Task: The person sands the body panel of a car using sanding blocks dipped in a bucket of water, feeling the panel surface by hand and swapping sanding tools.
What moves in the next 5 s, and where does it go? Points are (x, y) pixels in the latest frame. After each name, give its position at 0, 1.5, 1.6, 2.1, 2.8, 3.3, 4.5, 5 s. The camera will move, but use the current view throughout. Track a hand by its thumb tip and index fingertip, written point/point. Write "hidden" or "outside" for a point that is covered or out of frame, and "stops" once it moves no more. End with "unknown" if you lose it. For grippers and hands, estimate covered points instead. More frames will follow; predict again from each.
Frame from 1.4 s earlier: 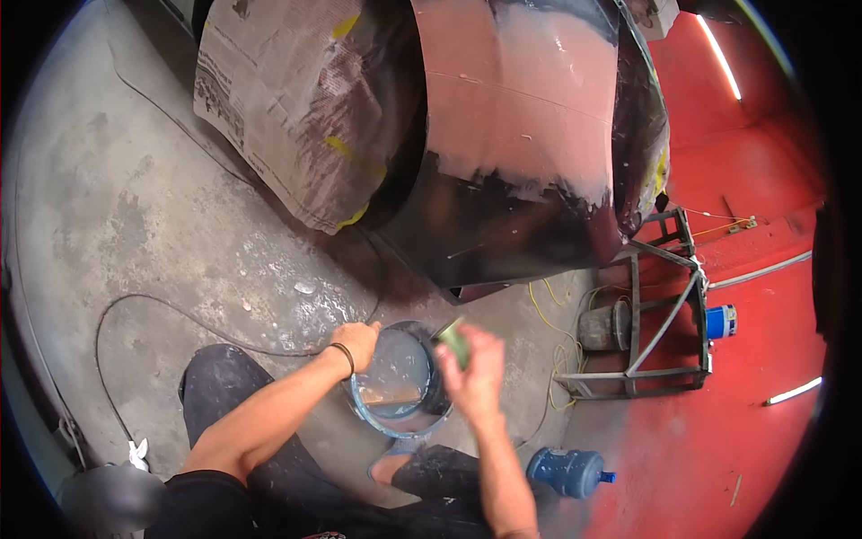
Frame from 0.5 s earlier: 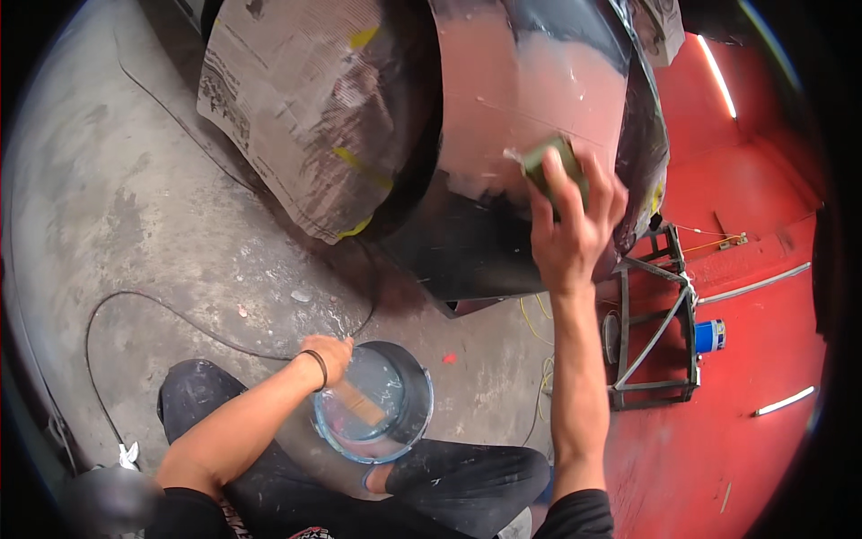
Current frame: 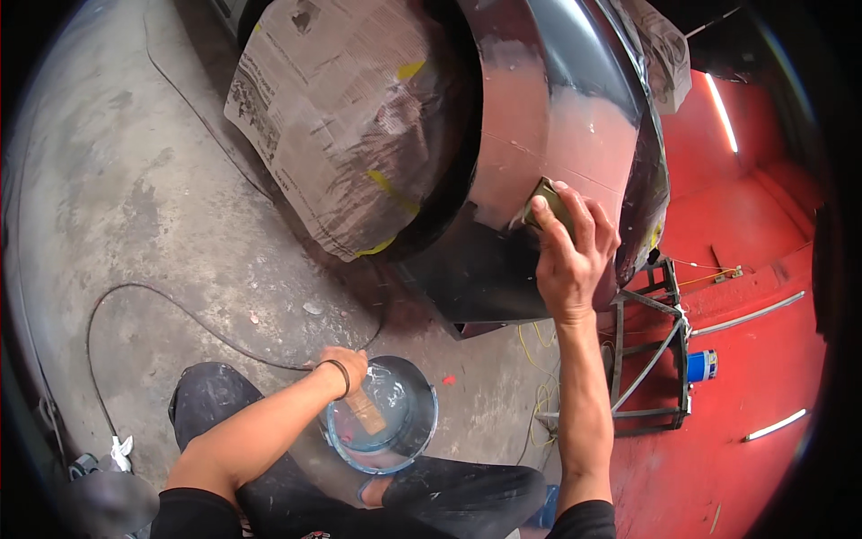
green sanding block: (550, 209) (588, 172) (599, 152) (610, 129) (574, 98) (552, 112) (600, 213) (609, 154)
right hand: (551, 218)/(534, 193) (572, 178)/(602, 155) (586, 162)/(617, 140) (602, 144)/(631, 124) (568, 109)/(601, 87) (549, 122)/(581, 99) (583, 207)/(614, 194) (588, 171)/(617, 149)

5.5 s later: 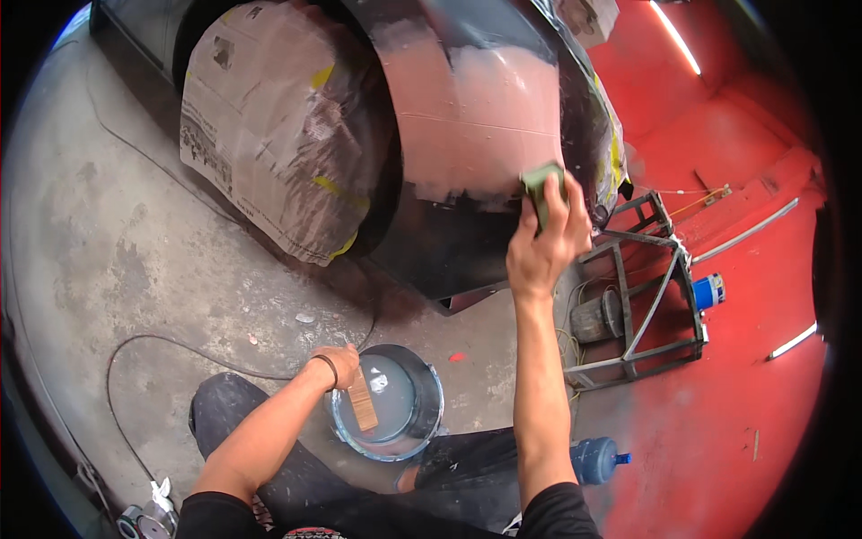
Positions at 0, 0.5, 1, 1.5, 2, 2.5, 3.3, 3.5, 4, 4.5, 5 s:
green sanding block: (543, 189) (503, 157) (476, 106) (488, 68) (482, 161) (469, 190) (371, 404) (389, 366) (512, 82) (476, 96) (468, 213)
right hand: (527, 187)/(545, 164) (505, 162)/(502, 135) (493, 125)/(470, 92) (481, 100)/(481, 65) (460, 171)/(473, 148) (454, 173)/(458, 150) (371, 410)/(371, 393) (375, 411)/(376, 396) (510, 107)/(513, 70) (487, 123)/(468, 93) (467, 201)/(462, 180)

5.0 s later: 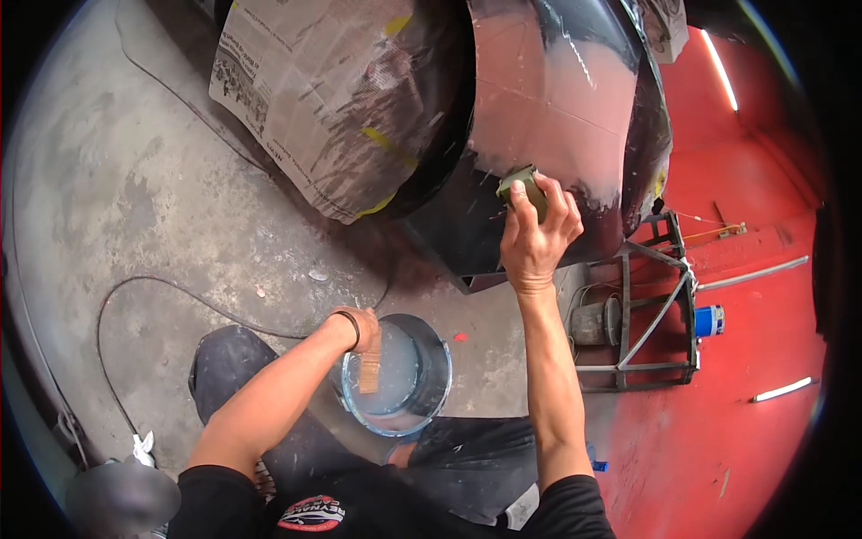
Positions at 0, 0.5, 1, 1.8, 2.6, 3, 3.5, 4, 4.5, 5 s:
green sanding block: (524, 193) (536, 151) (588, 91) (568, 111) (560, 141) (599, 155) (604, 203) (611, 127) (372, 369) (419, 357)
left hand: (354, 344)/(359, 315) (357, 340)/(358, 315) (357, 342)/(358, 320) (347, 337)/(352, 311) (343, 334)/(360, 306) (353, 323)/(368, 310) (351, 334)/(363, 307) (353, 332)/(365, 305) (365, 332)/(353, 322) (407, 349)/(400, 314)
right hand: (522, 180)/(525, 159) (524, 146)/(550, 125) (551, 105)/(575, 82) (549, 134)/(562, 114) (548, 164)/(543, 143) (577, 165)/(595, 150) (584, 194)/(607, 182) (590, 142)/(612, 124) (371, 375)/(374, 356) (428, 334)/(401, 340)

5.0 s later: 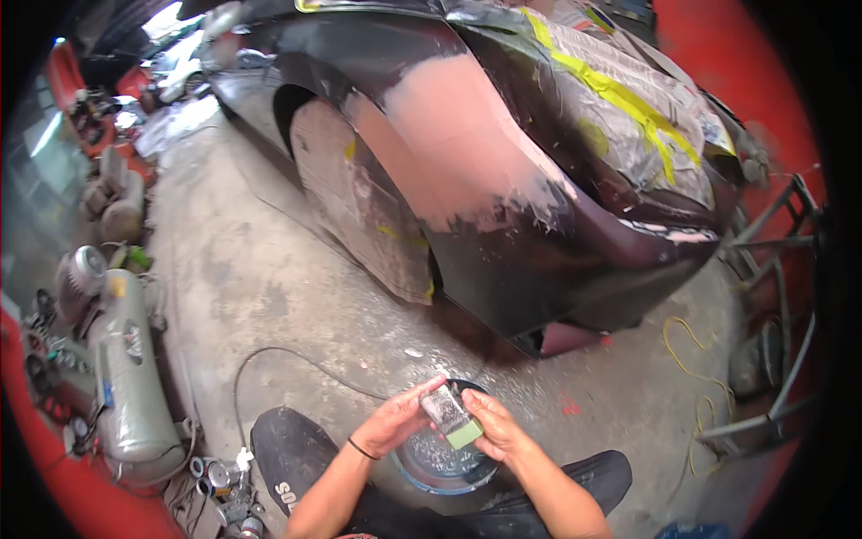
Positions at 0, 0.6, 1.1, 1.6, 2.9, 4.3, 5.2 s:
green sanding block: (451, 414) (437, 356) (516, 205) (454, 126) (448, 95) (374, 57) (443, 64)
left hand: (421, 399)/(438, 373) (439, 339)/(419, 314) (520, 210)/(512, 177) (464, 131)/(450, 99) (443, 90)/(438, 58) (399, 73)/(379, 47) (458, 83)/(451, 50)
right hand: (461, 392)/(442, 397) (460, 355)/(463, 352) (448, 387)/(457, 378) stops

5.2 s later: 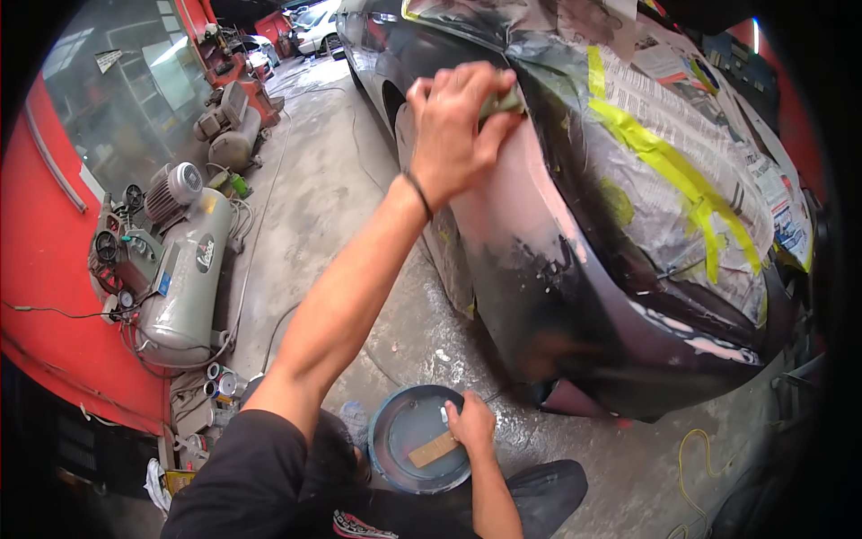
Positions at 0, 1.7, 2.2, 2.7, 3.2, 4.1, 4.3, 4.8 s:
green sanding block: (500, 101) (463, 234) (488, 217) (519, 194) (458, 84) (499, 156) (524, 204) (454, 129)
left hand: (513, 122)/(510, 88) (481, 246)/(467, 219) (426, 439)/(421, 430) (518, 195)/(499, 158) (485, 93)/(456, 79) (515, 172)/(495, 143) (517, 203)/(501, 169) (480, 139)/(457, 119)

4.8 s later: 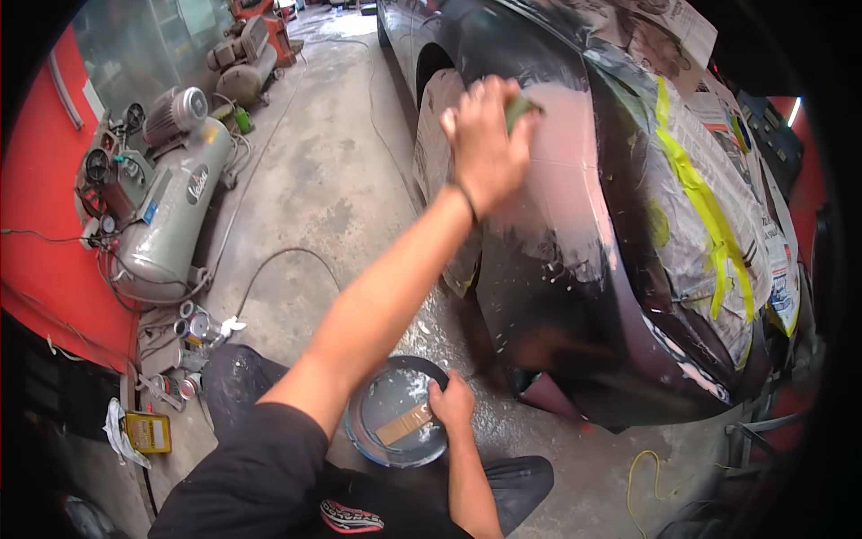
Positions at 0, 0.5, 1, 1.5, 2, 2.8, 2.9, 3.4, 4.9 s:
green sanding block: (520, 113) (544, 133) (517, 170) (560, 125) (536, 172) (526, 176) (521, 143) (542, 81) (555, 260)
left hand: (543, 131)/(526, 106) (560, 157)/(545, 126) (528, 183)/(535, 153) (554, 161)/(560, 124) (551, 184)/(531, 154) (537, 157)/(516, 132) (532, 131)/(506, 110) (568, 103)/(546, 76) (560, 264)/(536, 229)

